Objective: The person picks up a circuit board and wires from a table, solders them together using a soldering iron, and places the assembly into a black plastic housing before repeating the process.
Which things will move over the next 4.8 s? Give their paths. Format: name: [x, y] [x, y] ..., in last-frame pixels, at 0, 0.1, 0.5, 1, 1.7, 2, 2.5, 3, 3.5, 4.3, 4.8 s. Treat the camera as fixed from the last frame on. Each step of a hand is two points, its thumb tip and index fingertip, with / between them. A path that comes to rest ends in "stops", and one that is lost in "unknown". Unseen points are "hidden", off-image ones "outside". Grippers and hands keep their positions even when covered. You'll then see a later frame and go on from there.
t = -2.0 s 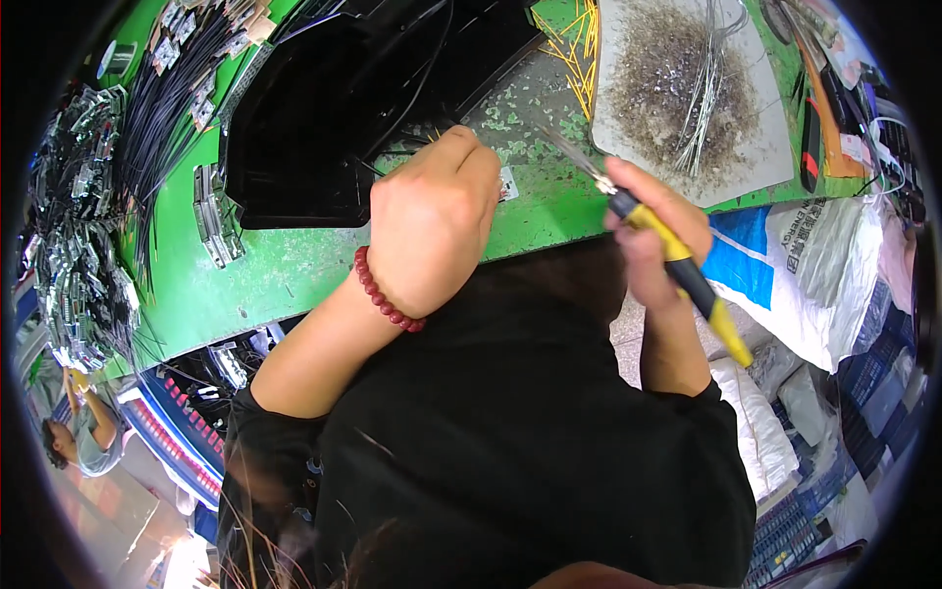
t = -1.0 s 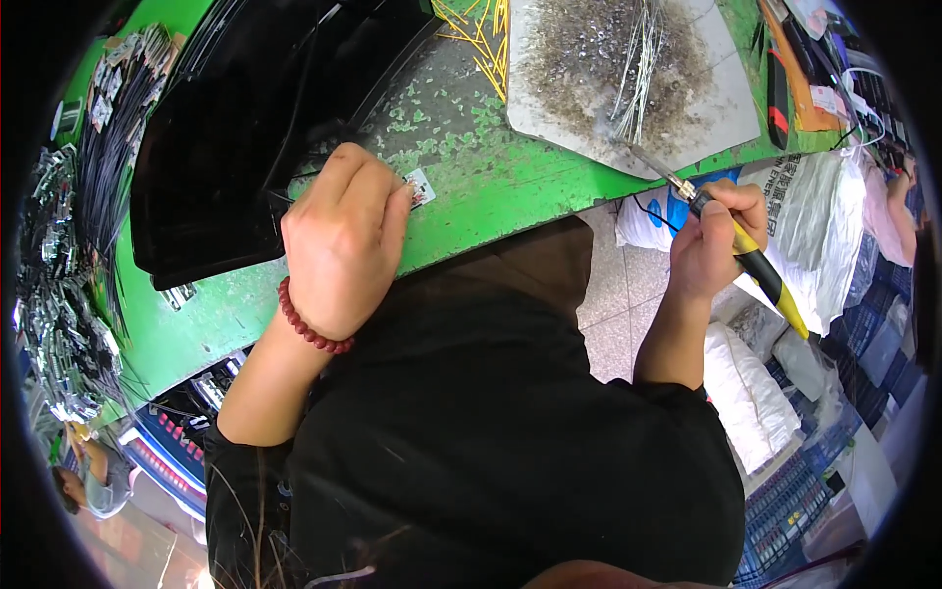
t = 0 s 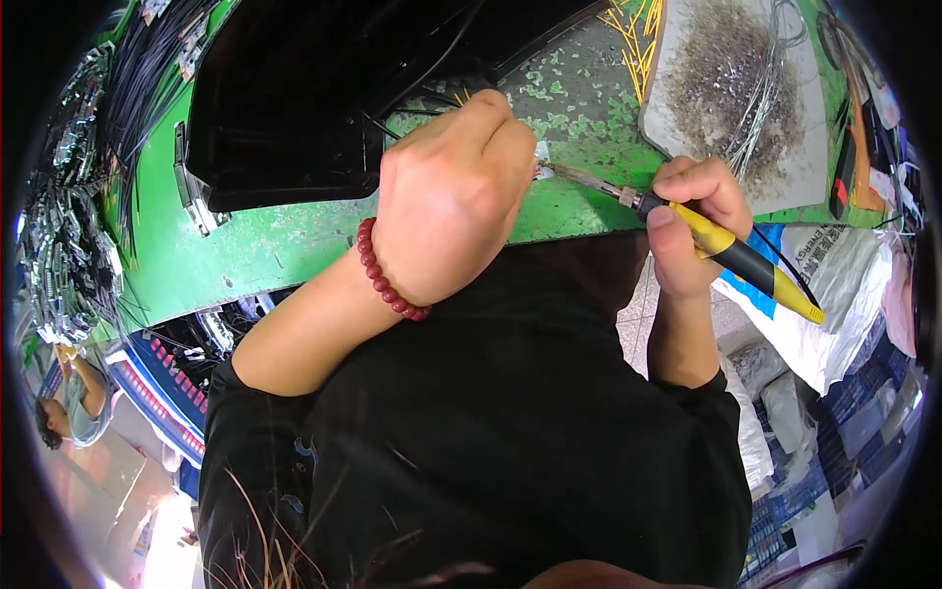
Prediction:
yellow and black soldering iron: [709, 239] [708, 237] [718, 240] [716, 251] [698, 272] [692, 263] [699, 247] [718, 248] [688, 249] [601, 222] [612, 217]
left hand: [513, 158]/[506, 164] [513, 157]/[506, 163] [513, 156]/[504, 164] [514, 155]/[504, 166] [520, 148]/[505, 159] [521, 148]/[505, 159] [519, 148]/[503, 159] [517, 149]/[502, 164] [515, 150]/[509, 149] [519, 156]/[533, 121] [527, 149]/[598, 110]
right hand: [644, 207]/[664, 195] [642, 206]/[661, 193] [658, 210]/[676, 195] [673, 221]/[703, 186] [647, 223]/[657, 185] [644, 217]/[663, 214] [645, 206]/[661, 206] [679, 212]/[699, 185] [625, 193]/[644, 158] [568, 169]/[572, 153] [574, 161]/[579, 149]

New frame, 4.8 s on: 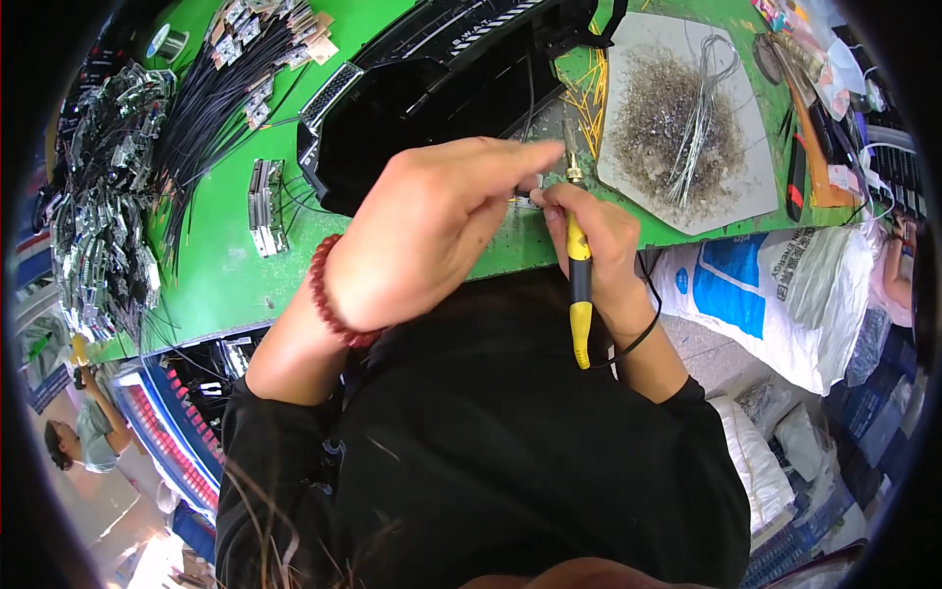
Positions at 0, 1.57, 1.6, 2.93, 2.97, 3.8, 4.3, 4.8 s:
yellow and black soldering iron: [578, 244] [624, 244] [624, 243] [617, 263] [617, 264] [641, 258] [648, 279] [646, 268]
left hand: [505, 189]/[544, 161] [526, 213]/[522, 208] [527, 212]/[522, 207] [536, 220]/[528, 219] [536, 220]/[528, 219] [513, 211]/[511, 206] stops
right hand: [548, 207]/[547, 195] [562, 226]/[593, 184] [560, 225]/[592, 184] [543, 241]/[584, 200] [543, 241]/[583, 200] [617, 237]/[613, 180] [611, 264]/[622, 247] [605, 248]/[614, 241]

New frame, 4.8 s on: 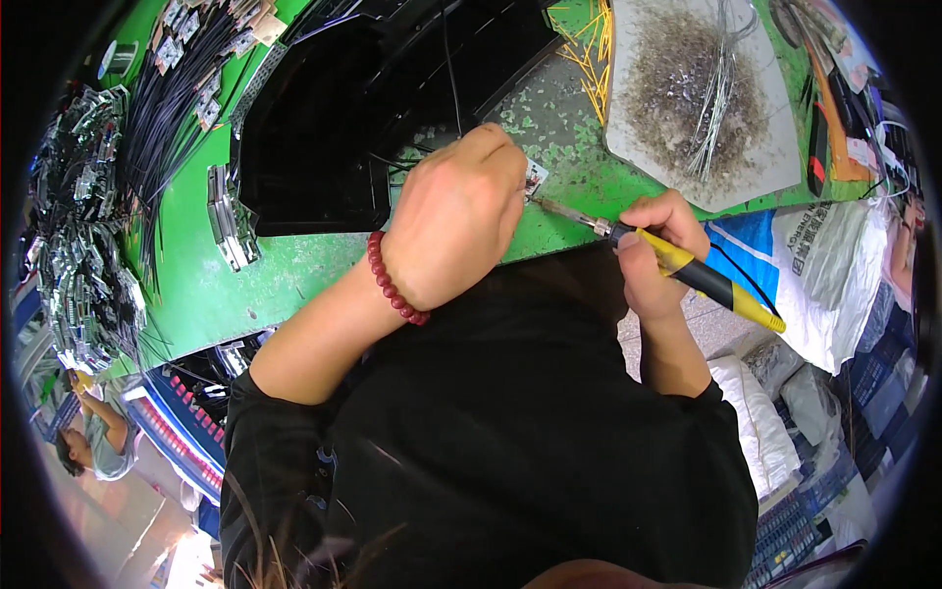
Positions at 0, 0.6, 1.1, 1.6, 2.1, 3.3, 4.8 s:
yellow and black soldering iron: [667, 256] [681, 253] [668, 256] [699, 255] [594, 226] [767, 174] [521, 364]
black plastic housing: [377, 106] [377, 106] [377, 106] [377, 106] [377, 106] [418, 10] [284, 150]
small white circuit board with wires: [533, 177] [533, 177] [533, 177] [533, 177] [531, 177] [706, 73] [402, 316]
right hand: [620, 232]/[629, 222] [637, 229]/[642, 217] [620, 230]/[628, 220] [672, 230]/[668, 200] [556, 183]/[561, 168] [712, 88]/[785, 91] [406, 289]/[394, 264]

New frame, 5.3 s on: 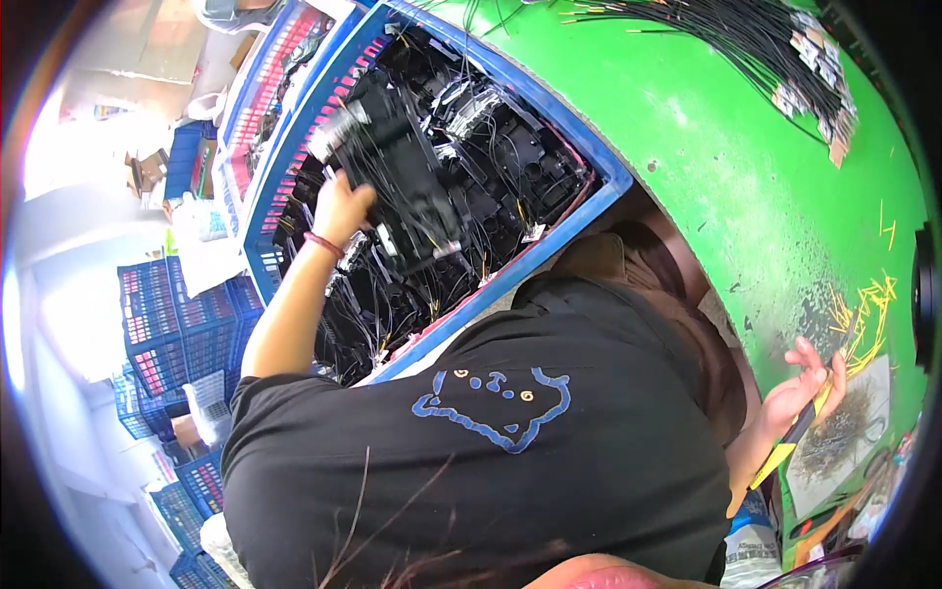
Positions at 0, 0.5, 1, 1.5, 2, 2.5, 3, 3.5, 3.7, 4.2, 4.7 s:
yellow and black soldering iron: [810, 409] [810, 408] [797, 384] [800, 384] [821, 405] [821, 441] [789, 503] [758, 530] [753, 529] [767, 528] [791, 444]
black plastic housing: [400, 174] [440, 230] hidden hidden hidden hidden hidden hidden hidden hidden hidden
small white circuit board with black cable: hidden hidden hidden [829, 202] [806, 358] [801, 340] stops
short yellow wire: hidden hidden hidden hidden hidden hidden hidden [827, 337] [819, 325] [797, 325] [779, 324]
left hand: [372, 187]/[370, 180] [432, 223]/[419, 221] [544, 73]/[546, 63] [804, 161]/[799, 154] [775, 244]/[783, 245] [802, 290]/[806, 287] [831, 328]/[832, 322] [823, 328]/[833, 329] [816, 320]/[824, 322] [793, 319]/[802, 318] [777, 317]/[784, 318]
right hand: [823, 375]/[838, 354] [820, 376]/[833, 356] [799, 348]/[810, 339] [798, 347]/[812, 340] [816, 354]/[836, 358] [832, 407]/[844, 397] [797, 508]/[808, 477] [770, 512]/[770, 508] [765, 504]/[768, 504] [776, 516]/[778, 510] [792, 415]/[798, 417]

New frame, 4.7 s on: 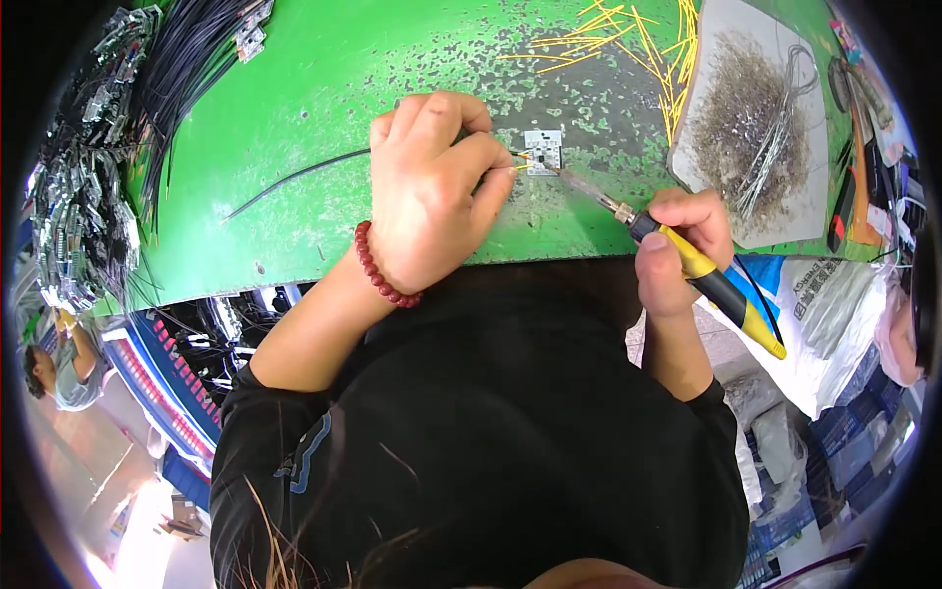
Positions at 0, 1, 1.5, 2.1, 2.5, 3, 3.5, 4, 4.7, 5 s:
yellow and black soldering iron: [687, 259] [709, 275] [713, 274] [689, 262] [676, 265] [678, 253] [657, 189] [656, 192] [820, 237] [775, 316]
short yellow wire: hidden hidden [558, 65] [517, 155] [510, 159] [502, 164] [494, 169] stops
chrome light strip with black wires: hidden hidden hidden hidden hidden hidden [124, 245] [132, 256] [198, 115] [247, 118]
left hand: [497, 169]/[498, 164] [521, 127]/[516, 113] [521, 78]/[512, 71] [504, 176]/[503, 171] unknown
right hand: [646, 233]/[665, 214] [683, 247]/[697, 227] [683, 242]/[695, 225] [653, 243]/[664, 223] [640, 244]/[655, 224] [631, 194]/[637, 152] [619, 151]/[622, 113] [619, 155]/[620, 121] unknown

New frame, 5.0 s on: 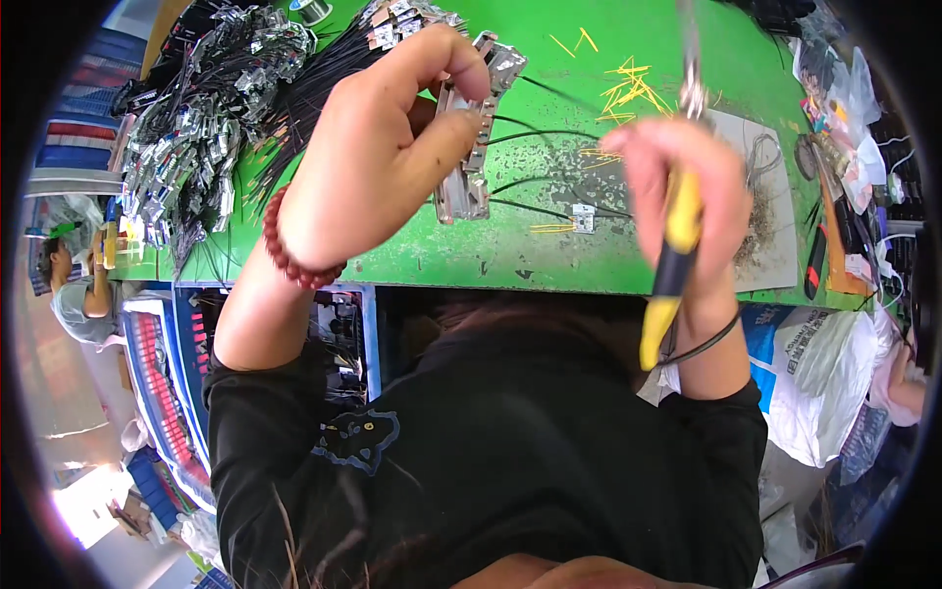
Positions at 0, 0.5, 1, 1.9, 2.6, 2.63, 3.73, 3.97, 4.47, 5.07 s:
yellow and black soldering iron: [681, 214] [614, 222] [621, 238] [646, 252] [652, 262] [650, 261] [766, 347] [761, 343] [762, 343] [693, 282]
chrome light strip with black wires: [471, 133] [494, 113] [367, 169] [358, 183] stops
left hand: [463, 125]/[467, 103] [489, 99]/[485, 80] [365, 167]/[368, 146] [571, 237]/[575, 228] [579, 233]/[575, 228] [579, 234]/[575, 229] [571, 229]/[575, 222] [568, 228]/[569, 221] [569, 225]/[569, 218] [578, 222]/[575, 220]
right hand: [628, 156]/[628, 124] [572, 197]/[567, 189] [588, 215]/[586, 201] [598, 235]/[624, 205] [606, 238]/[634, 212] [605, 238]/[632, 210] [759, 325]/[761, 317] [752, 319]/[756, 311] [756, 321]/[760, 312] [668, 266]/[671, 259]

